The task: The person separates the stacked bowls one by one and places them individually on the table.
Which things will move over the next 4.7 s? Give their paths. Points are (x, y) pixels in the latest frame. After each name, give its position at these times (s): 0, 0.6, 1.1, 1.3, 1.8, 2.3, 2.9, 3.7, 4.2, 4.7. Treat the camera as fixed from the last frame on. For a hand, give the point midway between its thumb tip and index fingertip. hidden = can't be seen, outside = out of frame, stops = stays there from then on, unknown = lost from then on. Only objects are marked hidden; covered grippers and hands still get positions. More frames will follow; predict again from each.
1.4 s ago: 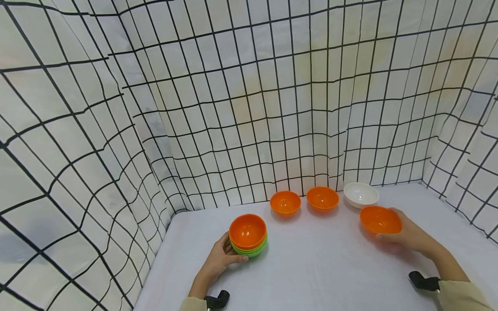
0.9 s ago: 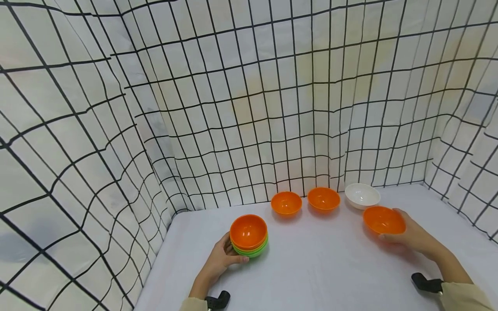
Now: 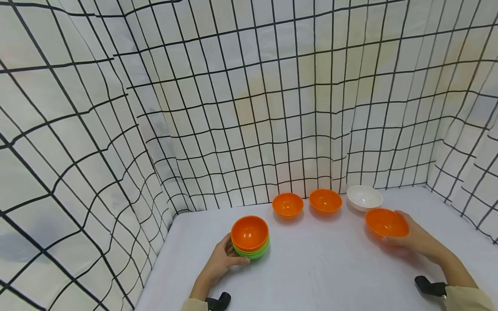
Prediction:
right hand: (379, 223) (380, 220) (366, 210) (347, 213) (298, 231) (257, 234) (243, 231) stops

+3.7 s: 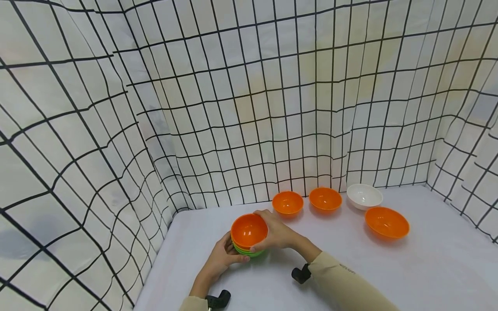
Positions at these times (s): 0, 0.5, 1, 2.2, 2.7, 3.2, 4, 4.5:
deep orange bowl: (249, 232) (249, 231) (250, 231) (288, 225) (312, 232) (328, 232) (336, 229) (336, 228)
right hand: (241, 229) (241, 229) (241, 229) (279, 223) (301, 229) (317, 230) (327, 228) (327, 227)

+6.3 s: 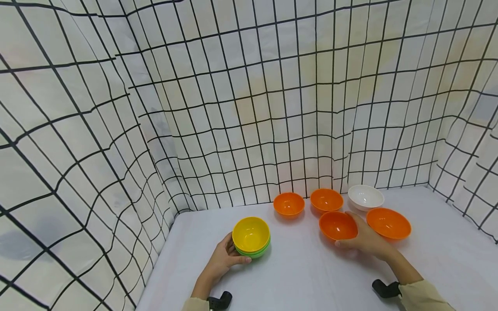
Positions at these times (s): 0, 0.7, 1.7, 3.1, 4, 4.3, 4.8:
right hand: (329, 226) (329, 223) (293, 228) (245, 232) stops

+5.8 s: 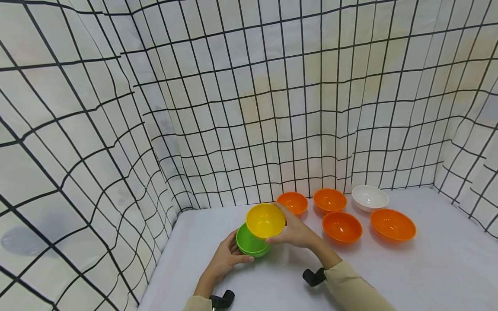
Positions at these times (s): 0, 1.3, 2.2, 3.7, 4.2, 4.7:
yellow bowl: (265, 221) (288, 221) (293, 234) stops
right hand: (259, 220) (281, 219) (286, 231) stops

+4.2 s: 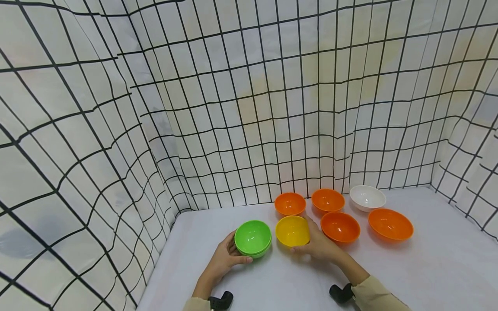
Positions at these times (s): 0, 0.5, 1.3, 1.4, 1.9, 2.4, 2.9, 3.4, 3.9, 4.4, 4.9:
green bowl: (253, 237) (253, 237) (253, 237) (253, 237) (253, 237) (252, 237) (252, 237) (251, 233) (250, 222) (251, 205) (252, 200)
right hand: (286, 229) (284, 229) (262, 232) (259, 231) (249, 233) (247, 235) (246, 236) (244, 233) (244, 221) (245, 204) (246, 199)

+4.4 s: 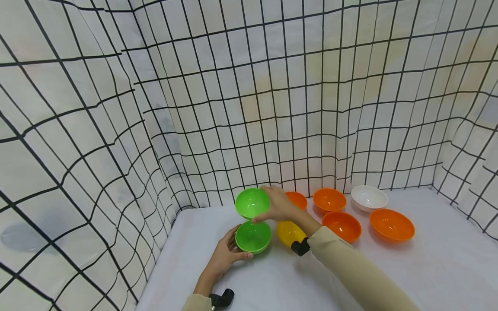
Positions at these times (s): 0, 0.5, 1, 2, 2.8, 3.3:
right hand: (247, 203) (247, 198) (248, 201) (253, 205) (254, 202) (268, 192)

